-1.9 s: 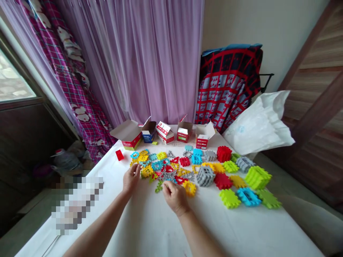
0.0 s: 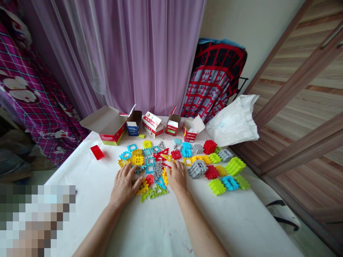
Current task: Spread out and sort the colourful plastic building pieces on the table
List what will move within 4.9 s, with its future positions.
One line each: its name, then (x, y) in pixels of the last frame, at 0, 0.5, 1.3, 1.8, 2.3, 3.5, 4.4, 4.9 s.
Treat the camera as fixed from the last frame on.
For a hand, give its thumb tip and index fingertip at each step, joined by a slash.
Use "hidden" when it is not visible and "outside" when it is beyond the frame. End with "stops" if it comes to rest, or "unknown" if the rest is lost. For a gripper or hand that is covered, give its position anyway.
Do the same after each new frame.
yellow square frame: (188, 161) (188, 161) (181, 164) (177, 166) hidden (176, 166) stops
yellow toothed square piece: (166, 177) (162, 188) stops
left hand: (140, 177)/(136, 167) (138, 175)/(136, 168) (137, 174)/(136, 168) (134, 173)/(134, 169) (132, 175)/(132, 171) (132, 176)/(134, 171) (125, 174)/(128, 169) (113, 172)/(116, 166)
right hand: (168, 167)/(169, 162) (169, 167)/(171, 161) (176, 164)/(178, 163) (174, 172)/(172, 170) (176, 172)/(172, 170) (168, 175)/(169, 176) (169, 173)/(167, 174) (138, 157)/(138, 153)

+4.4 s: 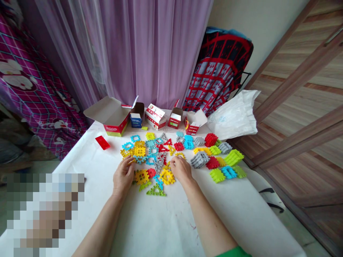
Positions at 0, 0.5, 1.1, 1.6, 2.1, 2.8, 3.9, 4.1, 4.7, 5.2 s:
yellow window tile: hidden (140, 145) (144, 144) (164, 162) (164, 161) (167, 162) (161, 167) stops
left hand: (132, 163)/(134, 159) (121, 161)/(123, 155) (123, 160)/(124, 156) (123, 160)/(125, 156) (124, 160)/(126, 155) (124, 160)/(126, 156) (126, 160)/(128, 156) stops
right hand: (173, 162)/(171, 163) (143, 148)/(142, 143) (143, 141)/(142, 142) (166, 155)/(161, 155) (163, 165)/(168, 161) (167, 167)/(172, 160) (181, 161)/(176, 158) (186, 160)/(179, 155) (176, 161)/(183, 159) (170, 162)/(174, 160)

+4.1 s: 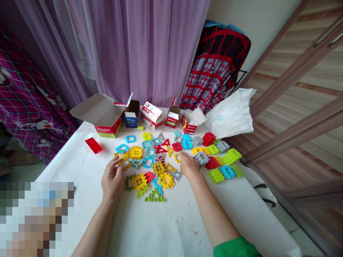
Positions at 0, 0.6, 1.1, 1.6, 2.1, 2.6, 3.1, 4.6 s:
yellow window tile: (159, 169) (159, 169) (159, 169) (159, 168) (178, 158) stops
right hand: (185, 161)/(177, 155) (175, 162)/(181, 160) (168, 165)/(173, 162) (158, 174)/(162, 168) (178, 163)/(183, 160) (176, 162)/(182, 161) (178, 161)/(182, 158) (173, 163)/(170, 164)

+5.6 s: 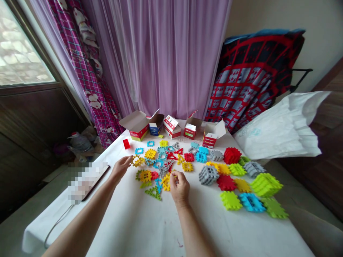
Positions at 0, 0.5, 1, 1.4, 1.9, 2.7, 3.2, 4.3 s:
yellow square frame: (181, 159) (176, 164) (171, 170) (176, 172) (175, 171) (176, 170) (175, 169) (176, 174)
left hand: (134, 156)/(134, 158) (158, 162)/(156, 167) (166, 161)/(166, 167) (141, 162)/(143, 159) stops
right hand: (173, 175)/(171, 175) (163, 180)/(170, 167) (170, 176)/(176, 169) (176, 174)/(184, 170) (180, 175)/(182, 176) (174, 174)/(180, 173) (172, 170)/(179, 171) (187, 171)/(192, 167)

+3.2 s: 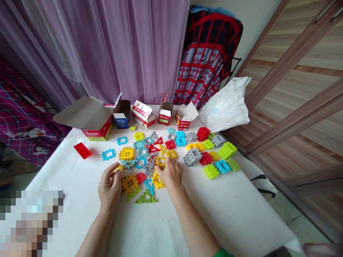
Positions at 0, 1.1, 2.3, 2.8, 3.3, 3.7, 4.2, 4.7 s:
yellow window tile: (118, 168) (119, 168) (119, 169) (116, 170) (116, 171) (114, 170) (144, 167) (148, 170)
left hand: (119, 171)/(119, 165) (119, 171)/(118, 165) (118, 171)/(119, 165) (106, 171)/(108, 165) (118, 174)/(110, 168) (115, 173)/(112, 168) (137, 168)/(137, 162) (104, 168)/(103, 163)
right hand: (158, 165)/(165, 163) (172, 160)/(176, 154) (171, 178)/(172, 171) (166, 160)/(164, 156) (171, 163)/(167, 163) (170, 163)/(167, 163) (171, 163)/(167, 163) (151, 175)/(151, 163)

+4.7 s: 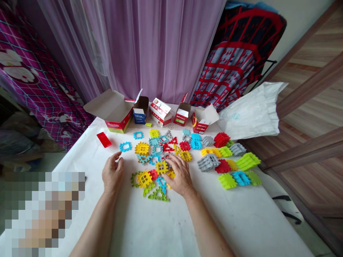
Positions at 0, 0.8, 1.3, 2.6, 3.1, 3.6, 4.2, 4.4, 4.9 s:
yellow window tile: (162, 168) (160, 167) (170, 165) (186, 155) stops
left hand: (121, 159)/(121, 153) (124, 160)/(126, 155) stops
right hand: (165, 173)/(165, 161) (157, 171)/(159, 161) (173, 171)/(164, 155) (189, 160)/(185, 150) (188, 161)/(184, 151) (188, 161)/(184, 152) (190, 157)/(185, 148) (189, 149)/(185, 145) (144, 153)/(142, 144)

